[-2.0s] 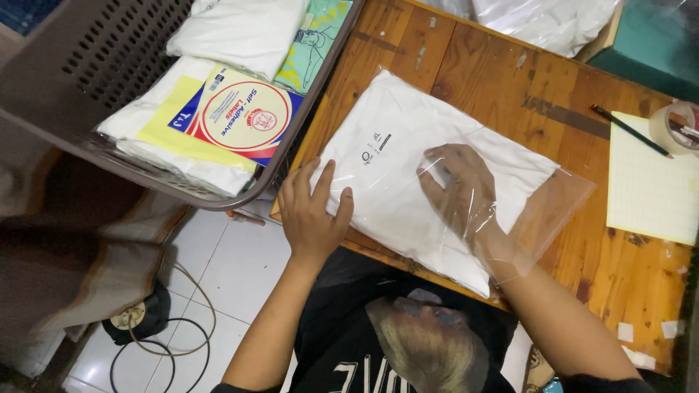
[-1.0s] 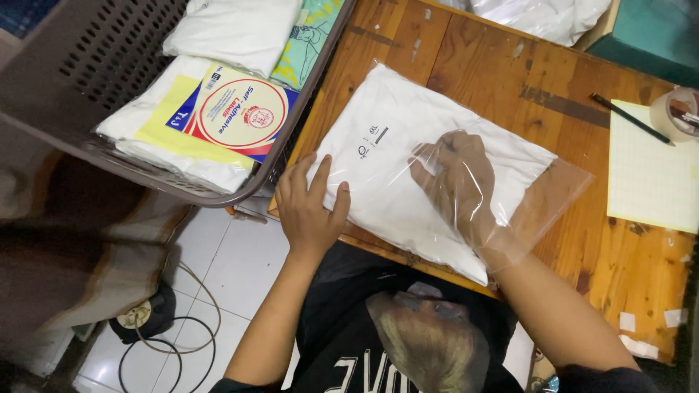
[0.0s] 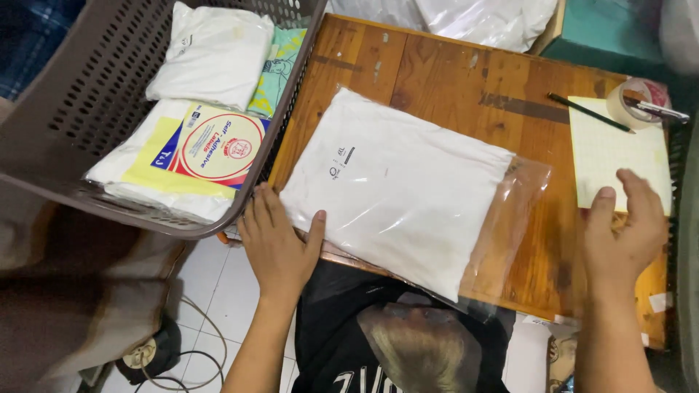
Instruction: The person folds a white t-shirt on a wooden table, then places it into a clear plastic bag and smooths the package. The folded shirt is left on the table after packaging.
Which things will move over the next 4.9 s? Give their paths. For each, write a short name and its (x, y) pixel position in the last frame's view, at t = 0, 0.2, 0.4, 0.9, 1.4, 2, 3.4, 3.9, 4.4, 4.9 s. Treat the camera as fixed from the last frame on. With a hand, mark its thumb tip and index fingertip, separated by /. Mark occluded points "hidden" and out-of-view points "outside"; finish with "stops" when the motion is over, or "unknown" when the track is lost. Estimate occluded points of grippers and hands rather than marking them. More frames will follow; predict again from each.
folded white t-shirt in clear plastic bag: (399, 191) (399, 192) (396, 191) (398, 203) (394, 199) (402, 209) (417, 222) (462, 186) (593, 19) (443, 166)
left hand: (320, 214)/(271, 182) (364, 207)/(349, 159) (372, 219)/(362, 166) (385, 185)/(365, 147) (393, 153)/(380, 121) (341, 183)/(325, 142) (504, 124)/(478, 133) (499, 43)/(484, 53) outside (338, 245)/(349, 228)
right hand: (597, 191)/(609, 170) (449, 196)/(466, 136) (434, 202)/(446, 151) (435, 190)/(452, 136) (416, 182)/(429, 147) (432, 202)/(448, 150) (541, 278)/(525, 279) (589, 182)/(588, 185) outside (500, 292)/(513, 266)

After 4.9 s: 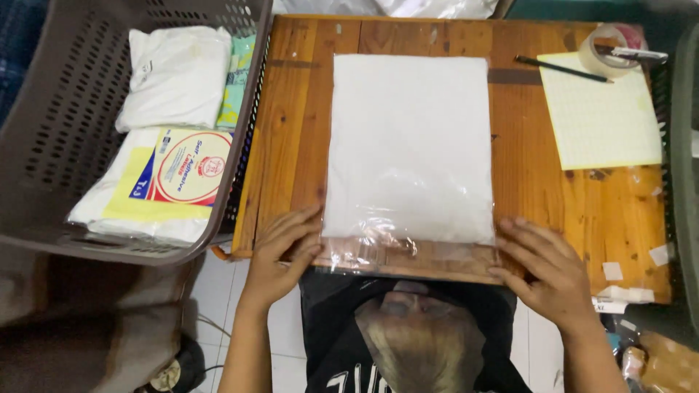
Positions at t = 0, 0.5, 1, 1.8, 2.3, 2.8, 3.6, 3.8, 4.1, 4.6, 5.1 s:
left hand: (315, 249)/(323, 230) (331, 285)/(344, 247) (331, 273)/(342, 265) (315, 255)/(324, 257) (324, 255)/(325, 257) (323, 257)/(324, 261) (329, 251)/(327, 251) (330, 248)/(327, 246) (325, 242)/(326, 244) (324, 234)/(326, 240) (326, 234)/(324, 238)
right hand: (490, 270)/(497, 242) (493, 272)/(484, 262) (498, 272)/(503, 251) (505, 253)/(506, 252) (504, 258)/(504, 246) (509, 260)/(507, 265) (506, 244)/(504, 240) (502, 249)/(500, 241) (501, 254)/(502, 249) (504, 240)/(505, 240) (501, 242)/(509, 236)

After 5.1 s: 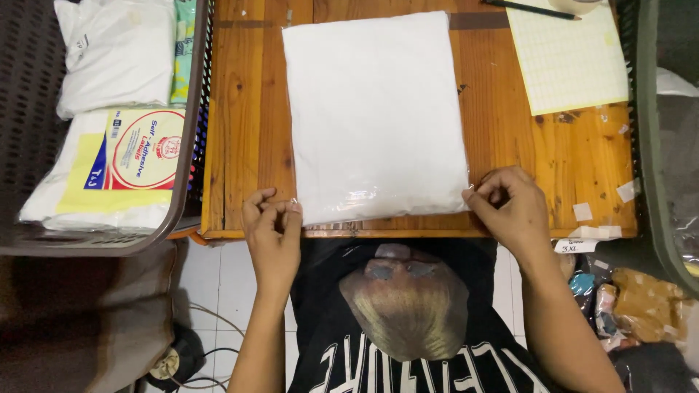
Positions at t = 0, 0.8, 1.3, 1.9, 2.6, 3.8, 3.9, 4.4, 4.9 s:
folded white t-shirt in clear plastic bag: (376, 118) (375, 122) (373, 121) (373, 123) (373, 125) (376, 122) (374, 151) (367, 155) (372, 162)
left hand: (295, 208)/(294, 212) (277, 207)/(264, 205) (394, 200)/(383, 152) (242, 198)/(285, 146) (276, 195)/(273, 178) (283, 139)/(246, 89) (308, 138)/(284, 93) (373, 192)/(339, 140) (394, 174)/(377, 114)
right hand: (473, 198)/(481, 191) (492, 183)/(495, 166) (387, 193)/(385, 147) (485, 160)/(476, 131) (489, 182)/(472, 155) (461, 175)/(499, 147) (470, 178)/(535, 141) (396, 178)/(398, 120) (388, 145)/(377, 98)

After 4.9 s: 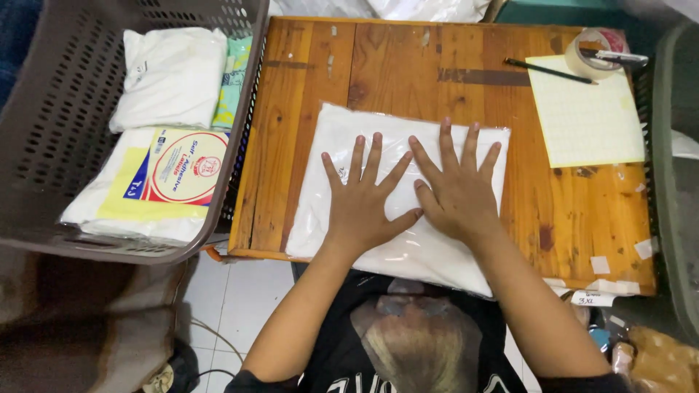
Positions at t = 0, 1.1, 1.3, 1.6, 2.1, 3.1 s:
left hand: (421, 210)/(409, 153) (420, 211)/(408, 156) (421, 211)/(408, 156) (407, 169)/(394, 128) (391, 156)/(373, 118) (335, 204)/(312, 169)
right hand: (417, 182)/(410, 139) (417, 184)/(408, 144) (418, 184)/(407, 145) (473, 143)/(474, 101) (450, 160)/(451, 131) (442, 222)/(450, 185)

